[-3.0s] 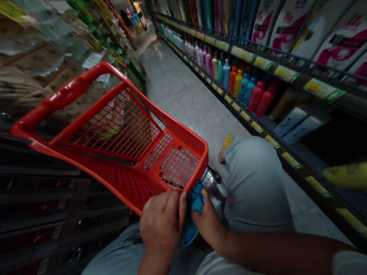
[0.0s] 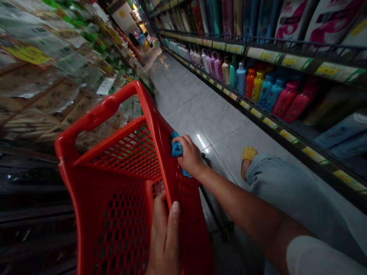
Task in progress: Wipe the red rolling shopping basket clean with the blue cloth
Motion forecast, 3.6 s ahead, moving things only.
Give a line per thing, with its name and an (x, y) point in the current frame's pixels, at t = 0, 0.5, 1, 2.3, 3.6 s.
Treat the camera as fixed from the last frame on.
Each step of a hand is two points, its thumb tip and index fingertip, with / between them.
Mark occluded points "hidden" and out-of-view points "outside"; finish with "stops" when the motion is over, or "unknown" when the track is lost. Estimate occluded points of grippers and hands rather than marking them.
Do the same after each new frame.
red rolling shopping basket: hidden (132, 189) (134, 195) (149, 193) (106, 248)
blue cloth: (178, 150) (188, 154) (196, 158) (182, 151) (263, 121)
right hand: (178, 156)/(170, 145) (188, 148)/(187, 141) (195, 150)/(192, 146) (185, 157)/(165, 151) (262, 116)/(221, 116)

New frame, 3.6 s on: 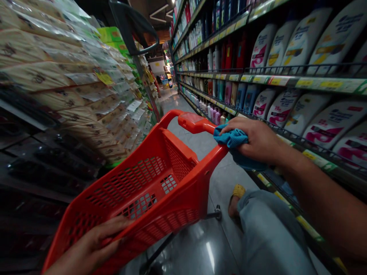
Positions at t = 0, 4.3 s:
red rolling shopping basket: (149, 191) (174, 182)
blue cloth: (235, 144) (204, 199)
right hand: (235, 142)/(221, 139) (212, 183)/(212, 181)

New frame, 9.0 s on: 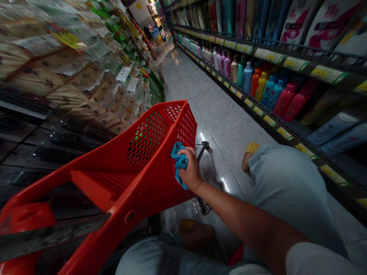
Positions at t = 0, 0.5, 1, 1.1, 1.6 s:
red rolling shopping basket: hidden hidden (127, 165) (120, 158) (128, 162)
blue cloth: (179, 163) (189, 171) (178, 145) (180, 148) (189, 134)
right hand: (183, 168)/(180, 159) (192, 174)/(190, 164) (180, 150)/(179, 138) (182, 153)/(181, 141) (190, 133)/(190, 123)

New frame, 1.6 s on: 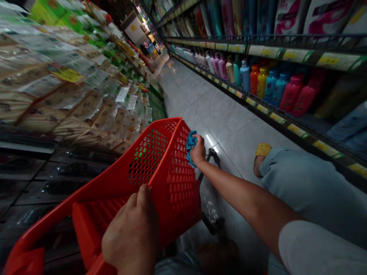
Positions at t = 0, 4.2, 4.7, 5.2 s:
red rolling shopping basket: (132, 187) hidden hidden (167, 222)
blue cloth: (191, 147) (141, 163) (117, 170) (107, 191)
right hand: (192, 146)/(191, 136) (144, 164)/(129, 158) (117, 173)/(101, 167) (116, 199)/(98, 196)

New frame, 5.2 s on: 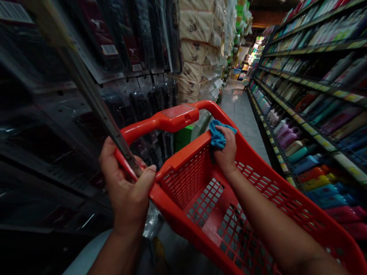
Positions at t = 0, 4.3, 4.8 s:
red rolling shopping basket: (221, 195) (239, 190) (226, 190)
blue cloth: (218, 134) (318, 249) (281, 206)
left hand: (153, 166)/(114, 135) outside outside
right hand: (212, 143)/(208, 130) outside (297, 241)/(294, 244)

